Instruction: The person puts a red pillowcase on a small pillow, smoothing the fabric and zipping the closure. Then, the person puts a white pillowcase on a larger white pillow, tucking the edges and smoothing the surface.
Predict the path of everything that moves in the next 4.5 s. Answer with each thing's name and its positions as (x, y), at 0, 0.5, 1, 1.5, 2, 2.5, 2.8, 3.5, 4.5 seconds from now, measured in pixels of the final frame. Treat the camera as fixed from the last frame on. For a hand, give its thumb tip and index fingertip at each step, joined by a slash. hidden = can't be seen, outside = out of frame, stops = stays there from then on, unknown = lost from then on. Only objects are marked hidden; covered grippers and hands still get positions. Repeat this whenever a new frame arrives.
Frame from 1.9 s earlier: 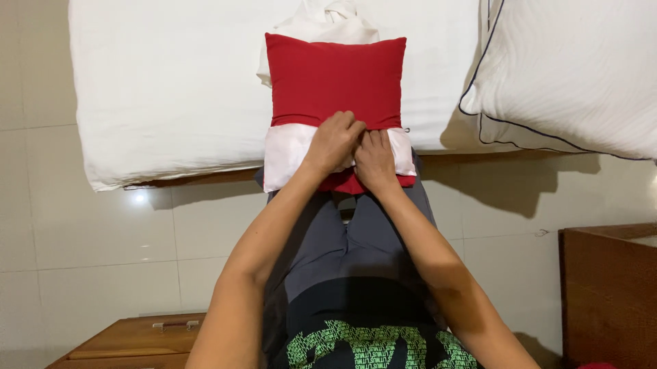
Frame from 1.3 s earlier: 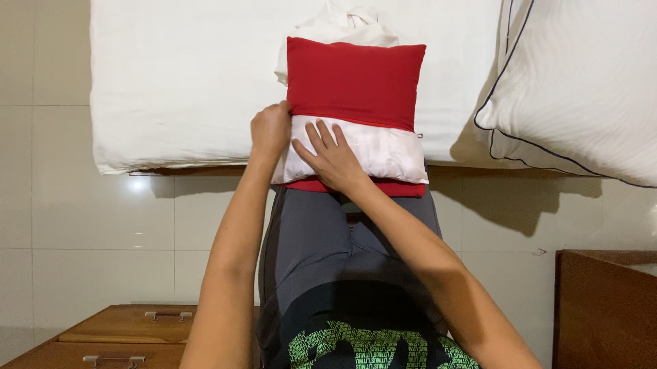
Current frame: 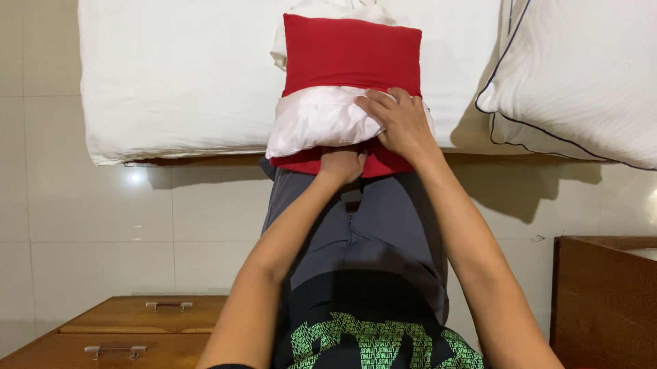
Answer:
red pillowcase: (352, 68) (357, 68) (357, 69) (364, 67) (354, 76) (353, 82) (362, 75) (354, 78) (354, 71)
small white satin pillow: (339, 119) (345, 120) (356, 122) (360, 119) (339, 130) (327, 135) (334, 128) (337, 128) (340, 116)
left hand: (365, 155)/(352, 161) (373, 173)/(374, 150) (373, 167)/(374, 156) (391, 153)/(393, 145) (402, 145)/(414, 135) (394, 144)/(393, 146) (398, 125)/(414, 118) (352, 165)/(349, 160) (334, 163)/(346, 150)
right hand: (378, 124)/(358, 101) (378, 114)/(365, 97) (396, 146)/(410, 141) (393, 162)/(394, 158) (392, 165)/(398, 165) (395, 163)/(397, 163) (406, 151)/(406, 148) (391, 153)/(394, 147) (349, 136)/(320, 106)

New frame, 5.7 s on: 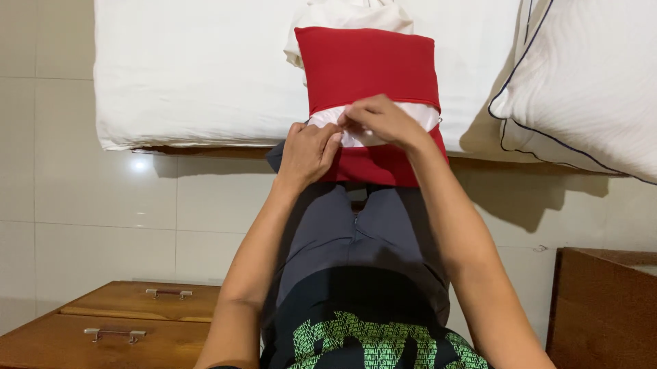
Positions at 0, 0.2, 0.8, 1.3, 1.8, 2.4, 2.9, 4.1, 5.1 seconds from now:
red pillowcase: (372, 87) (367, 90) (366, 101) (365, 101) (368, 99) (371, 92) (372, 101) (366, 115) (371, 108)
small white satin pillow: (370, 123) (400, 119) (360, 121) (364, 116) (379, 110) (381, 111) (383, 113) (364, 125) (392, 123)
left hand: (342, 137)/(337, 135) (343, 130)/(341, 122) (330, 154)/(322, 143) (342, 152)/(334, 148) (351, 121)/(348, 127) (373, 132)/(382, 110) (344, 126)/(356, 105) (289, 167)/(280, 145) (324, 167)/(324, 143)
right hand: (344, 115)/(346, 131) (336, 90)/(333, 123) (394, 145)/(398, 139) (395, 122)/(401, 119) (398, 132)/(408, 121) (385, 132)/(390, 120) (427, 112)/(437, 98) (439, 140)/(448, 148) (319, 122)/(325, 126)

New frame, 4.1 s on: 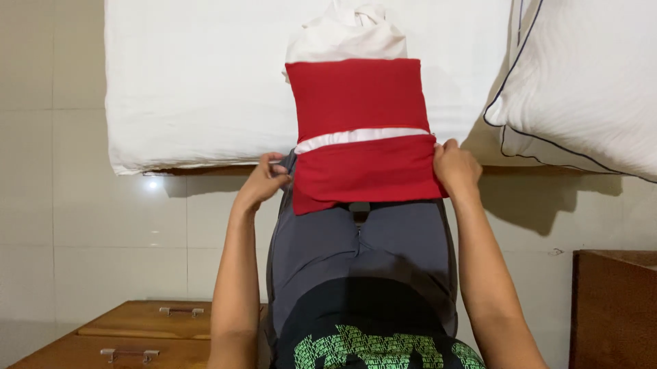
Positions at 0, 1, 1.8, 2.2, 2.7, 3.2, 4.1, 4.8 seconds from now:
red pillowcase: (362, 125) (366, 119) (374, 118) (372, 118) (369, 118) (374, 125) (365, 125) (365, 117)
small white satin pillow: (361, 135) (387, 132) (409, 130) (414, 127) (418, 125) (422, 123) (377, 123) (369, 119)
left hand: (289, 180)/(280, 159) (323, 179)/(322, 155) (326, 159)/(323, 152) (320, 150)/(320, 146) (329, 124)/(326, 126) (325, 144)/(312, 162) (309, 148)/(292, 144) (328, 88)/(297, 95)
right hand: (437, 146)/(446, 153) (316, 136)/(322, 138) (345, 153)/(357, 146) (342, 140)/(350, 138) (377, 121)/(390, 116) (447, 121)/(454, 123) (441, 130)/(443, 129) (408, 115)/(419, 119)

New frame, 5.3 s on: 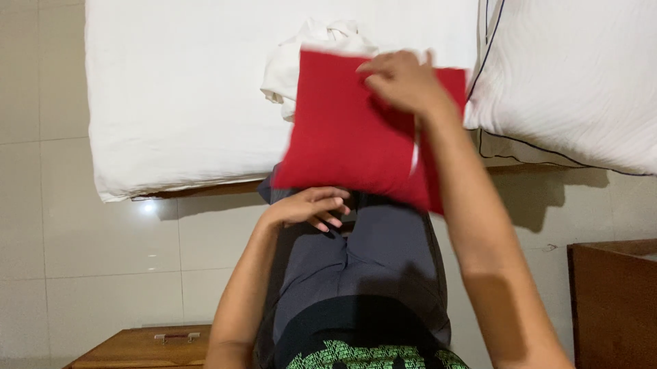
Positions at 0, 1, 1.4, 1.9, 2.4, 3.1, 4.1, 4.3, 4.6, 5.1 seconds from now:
red pillowcase: (370, 128) (334, 110) (337, 148) (340, 144) (339, 151) (342, 150) (343, 148) (337, 148) stops
small white satin pillow: (415, 154) (388, 53) (334, 97) (334, 95) (325, 111) hidden hidden hidden hidden hidden
left hand: (339, 200)/(347, 196) (302, 128)/(292, 127) (347, 211)/(353, 208) (304, 134)/(274, 122) (308, 159)/(276, 137) (334, 100)/(332, 101) (319, 102)/(319, 101) (297, 113)/(297, 110) (275, 116)/(262, 102) (285, 116)/(276, 135)
right hand: (371, 80)/(362, 77) (346, 194)/(336, 190) (425, 183)/(410, 177) (387, 133)/(412, 118) (344, 126)/(342, 109) (337, 126)/(338, 111) (371, 110)/(378, 106) (369, 108)/(368, 106) (395, 107)/(397, 109) (380, 110)/(397, 101)

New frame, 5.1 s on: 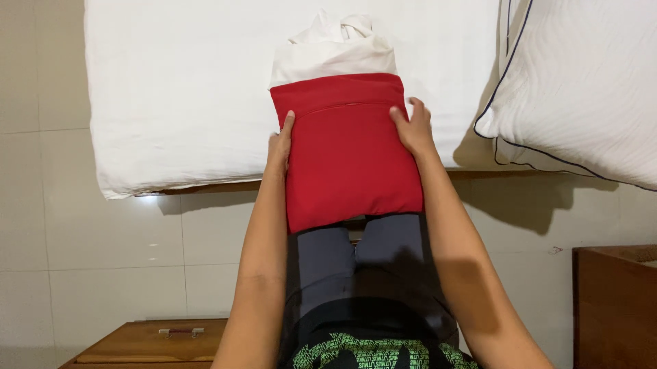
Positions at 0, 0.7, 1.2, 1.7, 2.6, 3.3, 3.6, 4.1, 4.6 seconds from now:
red pillowcase: (347, 151) (362, 149) (359, 147) (360, 150) (369, 150) (369, 151) (369, 151) (370, 156) (373, 158)
small white satin pillow: hidden hidden hidden (356, 102) (351, 103) (351, 105) (350, 105) (354, 107) (379, 109)
left hand: (293, 114)/(282, 132) (288, 135)/(289, 125) (280, 131)/(286, 122) (286, 134)/(288, 136) (286, 135)/(285, 119) (276, 133)/(271, 127) (276, 136)/(272, 127) (291, 137)/(290, 123) (308, 144)/(300, 128)
right hand: (391, 109)/(409, 100) (428, 126)/(438, 93) (404, 125)/(431, 99) (323, 136)/(320, 125) (301, 122)/(304, 125) (295, 125)/(296, 133) (297, 127)/(296, 130) (293, 128)/(300, 129) (325, 117)/(327, 118)

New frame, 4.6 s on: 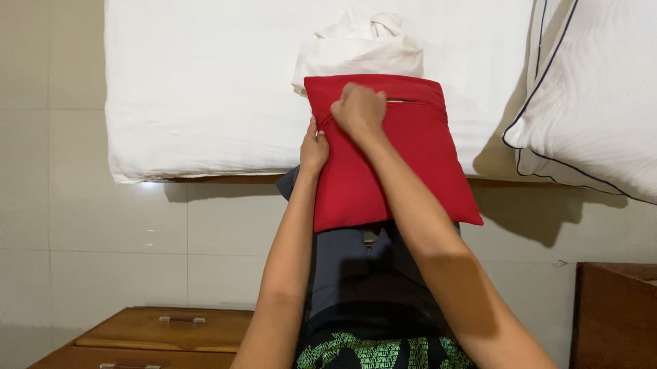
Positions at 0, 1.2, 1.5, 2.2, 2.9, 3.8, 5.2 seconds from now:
red pillowcase: (386, 151) (372, 146) (372, 146) (377, 148) (379, 147) (446, 97) (366, 122)
left hand: (320, 132)/(313, 115) (377, 120)/(378, 100) (377, 122)/(377, 101) (377, 123)/(377, 102) (334, 101)/(317, 123) (360, 116)/(370, 99) (331, 135)/(316, 131)
right hand: (343, 104)/(344, 105) (390, 103)/(395, 105) (411, 103)/(415, 105) (447, 118)/(456, 112) (424, 135)/(434, 124) (404, 116)/(406, 87) (436, 98)/(446, 115)

